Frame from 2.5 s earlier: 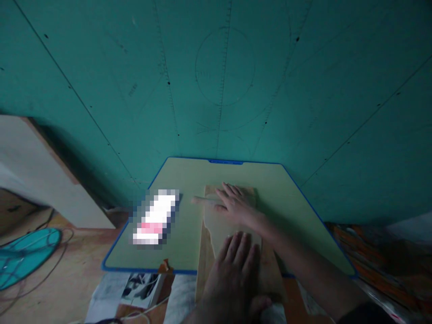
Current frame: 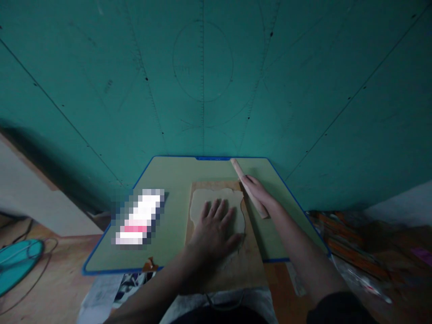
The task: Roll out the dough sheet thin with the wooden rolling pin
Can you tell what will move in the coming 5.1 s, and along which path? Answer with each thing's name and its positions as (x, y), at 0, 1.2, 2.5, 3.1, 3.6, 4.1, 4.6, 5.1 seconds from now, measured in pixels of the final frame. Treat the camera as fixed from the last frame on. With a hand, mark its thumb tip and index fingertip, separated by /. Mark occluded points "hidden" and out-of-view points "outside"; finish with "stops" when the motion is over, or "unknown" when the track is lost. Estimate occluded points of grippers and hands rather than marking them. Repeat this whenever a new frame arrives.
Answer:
left hand: (242, 237)/(234, 209) (241, 210)/(233, 193) (240, 206)/(235, 188) (245, 212)/(241, 194) (243, 212)/(238, 194) (244, 220)/(238, 198) (237, 224)/(240, 215) (240, 225)/(239, 208)

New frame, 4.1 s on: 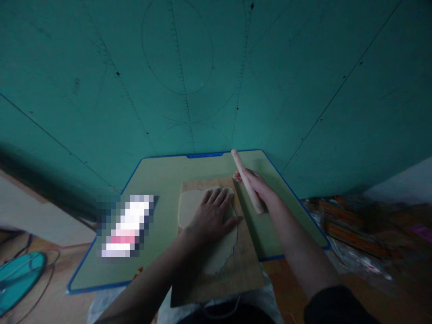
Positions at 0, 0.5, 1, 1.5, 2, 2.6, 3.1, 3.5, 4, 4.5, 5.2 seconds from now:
wooden rolling pin: (246, 180) (246, 180) (246, 180) (246, 181) (246, 180) (247, 180) (247, 182) (248, 181) (247, 181) (247, 182) (218, 213)
left hand: (239, 218)/(232, 195) (232, 223)/(234, 213) (235, 224)/(233, 205) (233, 223)/(234, 209) (236, 223)/(237, 214) (187, 244)/(188, 224) (199, 242)/(192, 216) (211, 255)/(206, 227) (213, 264)/(215, 239) (202, 256)/(200, 226) (162, 237)/(164, 224)
right hand: (239, 166)/(236, 173) (239, 166)/(236, 173) (239, 166)/(235, 173) (239, 167)/(236, 173) (239, 167)/(236, 173) (238, 169)/(236, 174) (239, 170)/(237, 174) (240, 169)/(237, 174) (240, 167)/(237, 173) (238, 167)/(237, 173) (209, 221)/(203, 213)

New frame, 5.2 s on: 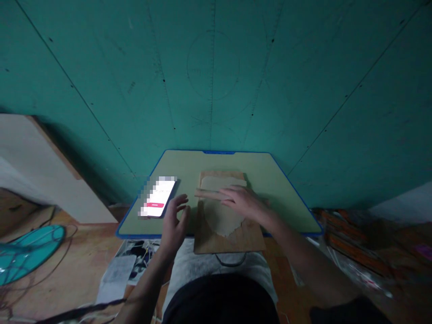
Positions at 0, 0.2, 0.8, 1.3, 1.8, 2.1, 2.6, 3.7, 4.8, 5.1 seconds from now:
wooden rolling pin: (231, 197) (228, 210) (222, 216) (223, 208) (216, 195) (217, 200) (217, 199) (215, 201) (224, 222) (227, 225)
left hand: (187, 206)/(188, 198) (189, 205)/(191, 202) (195, 213)/(194, 224) (195, 213)/(198, 212) (195, 214)/(195, 199) (198, 212)/(196, 199) (199, 212)/(196, 202) (199, 212)/(199, 205) (200, 225)/(200, 235) (200, 226)/(198, 239)
right hand: (223, 202)/(218, 196) (214, 215)/(209, 206) (211, 227)/(205, 211) (208, 214)/(211, 195) (215, 176)/(213, 178) (216, 186)/(214, 183) (212, 184)/(207, 179) (209, 182)/(207, 185) (224, 209)/(222, 212) (217, 220)/(216, 225)

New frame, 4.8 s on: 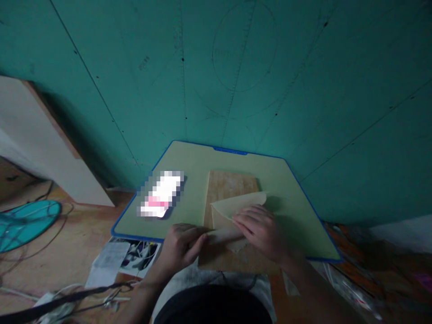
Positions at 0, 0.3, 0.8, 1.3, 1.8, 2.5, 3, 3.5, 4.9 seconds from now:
wooden rolling pin: (233, 233) (236, 238) (239, 247) (239, 247) (241, 252) (244, 257) stops
pale dough sheet: (237, 213) (240, 216) (241, 218) (240, 219) (242, 222) (240, 222) (241, 218) (241, 217) (242, 202)
left hand: (206, 234)/(205, 243) (206, 235)/(202, 248) (204, 234)/(192, 254) stops
right hand: (235, 219)/(231, 222) (228, 232)/(224, 237) (248, 211)/(239, 197) (240, 217)/(237, 205) (234, 240)/(228, 206) (236, 239)/(229, 226) (236, 222)/(225, 213) (241, 222)/(225, 210) (246, 194)/(235, 187)

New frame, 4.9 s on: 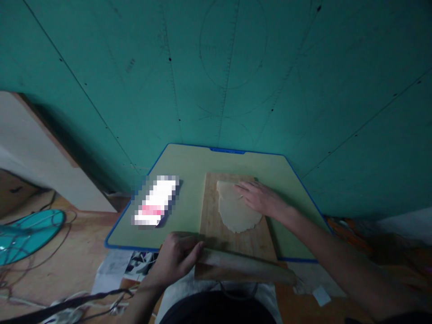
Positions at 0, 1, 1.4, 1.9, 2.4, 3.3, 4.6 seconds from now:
wooden rolling pin: (242, 265) (242, 264) (243, 264) (235, 256) (238, 251) stops
pale dough sheet: (239, 206) (239, 212) (240, 212) (234, 224) (231, 232) (232, 227) (232, 224)
left hand: (203, 242)/(191, 262) (203, 241)/(193, 262) (203, 241)/(194, 260) (196, 233)/(184, 255) (201, 234)/(191, 253) stops
right hand: (244, 195)/(233, 188) (244, 188)/(243, 192) (243, 185)/(244, 186) (233, 189)/(232, 193) (224, 192)/(227, 193) (229, 186)/(232, 192) (237, 183)/(242, 190)

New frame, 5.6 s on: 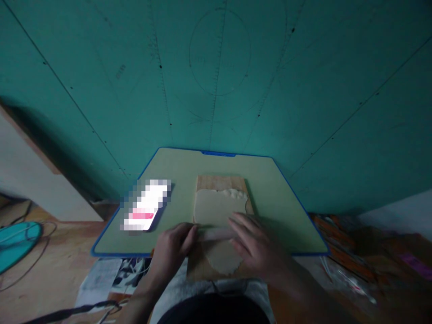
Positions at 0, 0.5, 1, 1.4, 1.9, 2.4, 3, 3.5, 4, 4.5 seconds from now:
wooden rolling pin: (229, 233) (231, 197) (232, 208) (232, 189) (239, 194) (238, 191) (239, 190) (238, 187) (261, 195) (244, 205)
left hand: (196, 226)/(194, 239) (216, 255)/(228, 240) (225, 257)/(232, 236) (224, 257)/(231, 237) (226, 256)/(232, 237) (225, 257)/(232, 237) stops
right hand: (233, 236)/(224, 217) (222, 201)/(221, 186) (219, 206)/(221, 188) (224, 179)/(225, 170) (234, 198)/(221, 190) (229, 195)/(225, 182) (228, 198)/(229, 180) (230, 189)/(232, 175) (256, 195)/(256, 195) (239, 205)/(235, 196)

